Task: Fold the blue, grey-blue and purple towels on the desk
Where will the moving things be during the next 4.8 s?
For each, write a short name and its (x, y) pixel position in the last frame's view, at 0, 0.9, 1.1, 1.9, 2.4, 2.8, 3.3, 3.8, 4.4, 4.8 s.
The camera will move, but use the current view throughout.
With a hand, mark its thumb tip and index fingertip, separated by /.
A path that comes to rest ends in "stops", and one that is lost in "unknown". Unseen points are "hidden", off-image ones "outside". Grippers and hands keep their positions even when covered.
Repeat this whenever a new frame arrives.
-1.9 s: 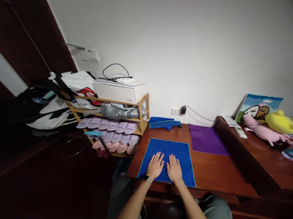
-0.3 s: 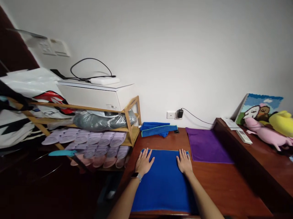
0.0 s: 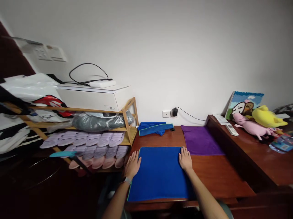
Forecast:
blue towel with green trim: (160, 172) (160, 172) (160, 172) (160, 172) (160, 172) (160, 172) (162, 182) (169, 182) (177, 182) (200, 172)
left hand: (140, 157)/(139, 151) (154, 180)/(154, 169) (156, 182)/(156, 170) (145, 182)/(143, 172) (154, 158)/(153, 150) (145, 161)/(142, 154) (143, 175)/(139, 167) (151, 167)/(151, 164) (173, 155)/(172, 155) (185, 145)/(182, 142)
right hand: (179, 154)/(182, 149) (168, 175)/(170, 165) (166, 178)/(168, 167) (176, 174)/(179, 166) (165, 158)/(166, 151) (175, 159)/(178, 152) (177, 162)/(177, 154) (205, 187)/(204, 186) (207, 176)/(206, 177) (226, 155)/(219, 153)

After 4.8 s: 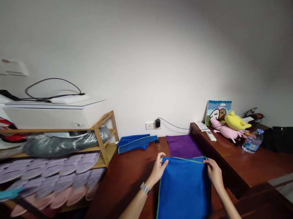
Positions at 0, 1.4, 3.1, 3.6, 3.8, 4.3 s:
blue towel with green trim: (185, 189) (180, 151) stops
blue towel with green trim: (137, 144) (136, 146) (136, 205) outside outside outside
left hand: (166, 159)/(165, 156) (112, 192)/(114, 182) (108, 168)/(113, 170) (4, 190)/(6, 197) outside (81, 167)/(81, 171)
right hand: (207, 164)/(202, 162) (134, 149)/(132, 148) (166, 165)/(165, 160) (233, 154)/(231, 154) (240, 167)/(241, 169) (201, 155)/(203, 157)

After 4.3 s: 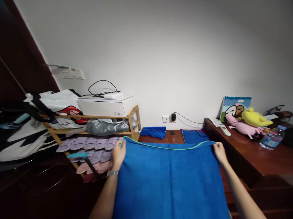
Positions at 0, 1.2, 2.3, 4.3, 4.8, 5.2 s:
blue towel with green trim: (170, 181) (167, 172) (168, 173) (155, 170) (145, 174) (143, 175)
left hand: (125, 140)/(124, 143) (137, 184)/(140, 174) (141, 144)/(141, 143) (144, 183)/(143, 179) unknown
right hand: (213, 141)/(215, 144) (192, 184)/(190, 175) (195, 141)/(196, 143) (156, 135)/(155, 136) (138, 150)/(136, 148) (140, 145)/(141, 145)

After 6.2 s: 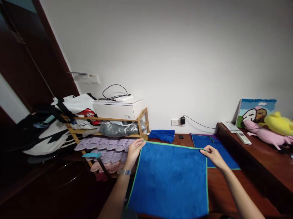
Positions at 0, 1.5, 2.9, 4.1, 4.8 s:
left hand: (145, 141)/(144, 139) (167, 177)/(168, 169) (165, 167)/(165, 160) (155, 163)/(152, 156) (154, 163)/(153, 156)
right hand: (200, 148)/(204, 151) (177, 176)/(178, 168) (180, 165)/(182, 159) (187, 160)/(189, 154) (187, 160)/(189, 154)

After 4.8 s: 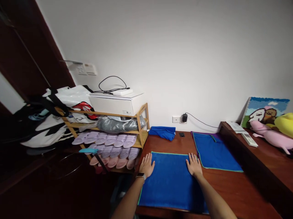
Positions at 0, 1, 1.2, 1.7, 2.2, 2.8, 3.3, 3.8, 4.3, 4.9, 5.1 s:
left hand: (153, 161)/(152, 154) (171, 160)/(171, 153) (165, 160)/(165, 153) (160, 159)/(159, 152) stops
right hand: (187, 160)/(189, 154) (173, 160)/(173, 154) (178, 160)/(180, 153) (184, 160)/(186, 153) stops

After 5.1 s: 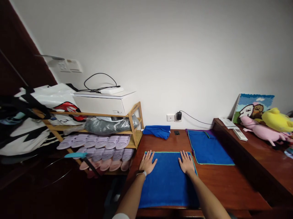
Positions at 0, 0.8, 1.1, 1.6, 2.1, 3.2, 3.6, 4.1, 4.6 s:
left hand: (156, 159)/(155, 152) (156, 159)/(154, 152) (156, 159)/(154, 151) (165, 162)/(165, 154) (157, 164)/(155, 156) (155, 162)/(154, 154) (166, 180)/(166, 169) (156, 178)/(155, 169) (155, 188)/(154, 175)
right hand: (179, 158)/(181, 151) (179, 158)/(181, 151) (180, 158)/(182, 151) (172, 160)/(173, 154) (182, 163)/(183, 156) (183, 159)/(185, 153) (173, 176)/(174, 166) (182, 173)/(184, 164) (182, 185)/(186, 174)

